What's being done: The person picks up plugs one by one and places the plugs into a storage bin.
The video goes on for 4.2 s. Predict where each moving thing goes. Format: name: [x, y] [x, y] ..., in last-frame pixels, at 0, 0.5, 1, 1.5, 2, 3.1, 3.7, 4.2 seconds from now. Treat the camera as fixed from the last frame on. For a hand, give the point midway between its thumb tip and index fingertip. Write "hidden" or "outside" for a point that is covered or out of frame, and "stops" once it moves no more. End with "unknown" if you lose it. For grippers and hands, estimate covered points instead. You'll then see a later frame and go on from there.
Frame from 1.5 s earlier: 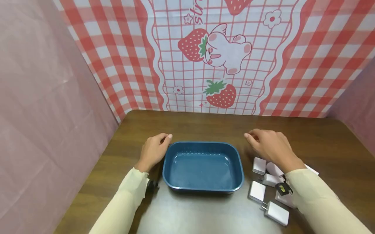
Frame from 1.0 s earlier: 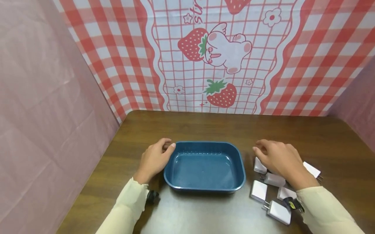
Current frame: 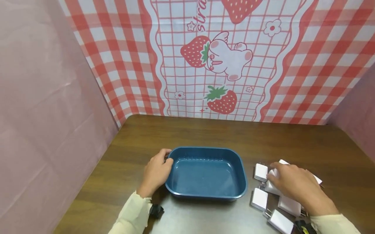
white plug adapter: [274, 173] [273, 173] [273, 173] [275, 169] [276, 166] [250, 150] [218, 153] [207, 167]
left hand: [176, 153] [178, 151] [178, 150] [178, 152] [178, 160] [180, 160] [179, 161] [182, 161]
right hand: [272, 171] [274, 172] [275, 173] [277, 169] [276, 165] [250, 149] [218, 153] [207, 167]

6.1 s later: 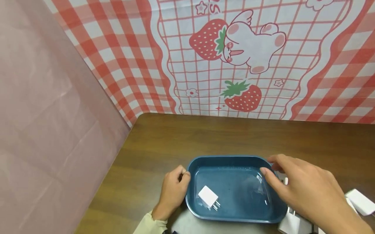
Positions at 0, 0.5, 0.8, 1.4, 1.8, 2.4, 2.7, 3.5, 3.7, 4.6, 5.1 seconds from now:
white plug adapter: hidden hidden hidden [318, 185] [319, 183] [317, 180] [318, 179] [318, 179] [318, 179] [313, 170] [308, 173]
right hand: [263, 167] [281, 170] [296, 172] [315, 183] [316, 185] [320, 182] [319, 180] unknown

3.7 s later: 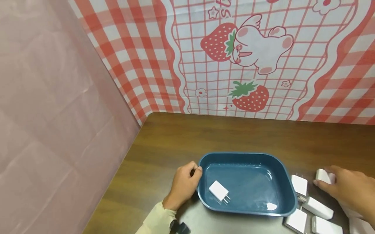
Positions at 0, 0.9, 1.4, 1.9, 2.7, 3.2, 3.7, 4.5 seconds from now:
white plug adapter: [324, 177] [320, 168] [314, 170] [316, 170] [317, 171] [297, 173] [280, 177] [266, 191]
right hand: [325, 175] [320, 170] [315, 170] [317, 171] [316, 171] [299, 172] [281, 179] [267, 186]

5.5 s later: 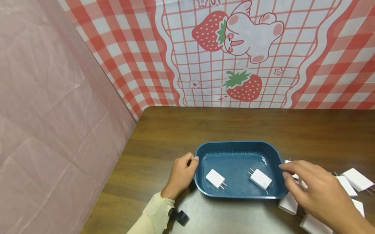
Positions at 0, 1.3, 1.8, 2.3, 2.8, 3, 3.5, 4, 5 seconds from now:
white plug adapter: [307, 190] [307, 190] [306, 188] [310, 189] [310, 189] [310, 188] [309, 187] [318, 181] [300, 169]
right hand: [285, 172] [307, 187] [311, 190] [315, 191] [314, 191] [314, 189] [315, 186] [329, 178] [309, 167]

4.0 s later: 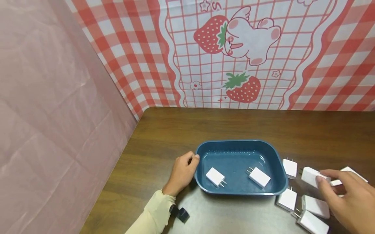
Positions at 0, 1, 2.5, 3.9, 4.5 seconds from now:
white plug adapter: [314, 177] [297, 165] [236, 156] [211, 161] [214, 160]
right hand: [324, 175] [305, 164] [241, 154] [213, 160] [253, 166]

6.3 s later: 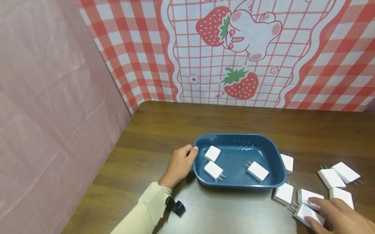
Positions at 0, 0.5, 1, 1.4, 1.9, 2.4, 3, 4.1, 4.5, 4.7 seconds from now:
white plug adapter: hidden [309, 217] [310, 219] [313, 212] [317, 197] [313, 187] [294, 174] [238, 163] [230, 165] [228, 164]

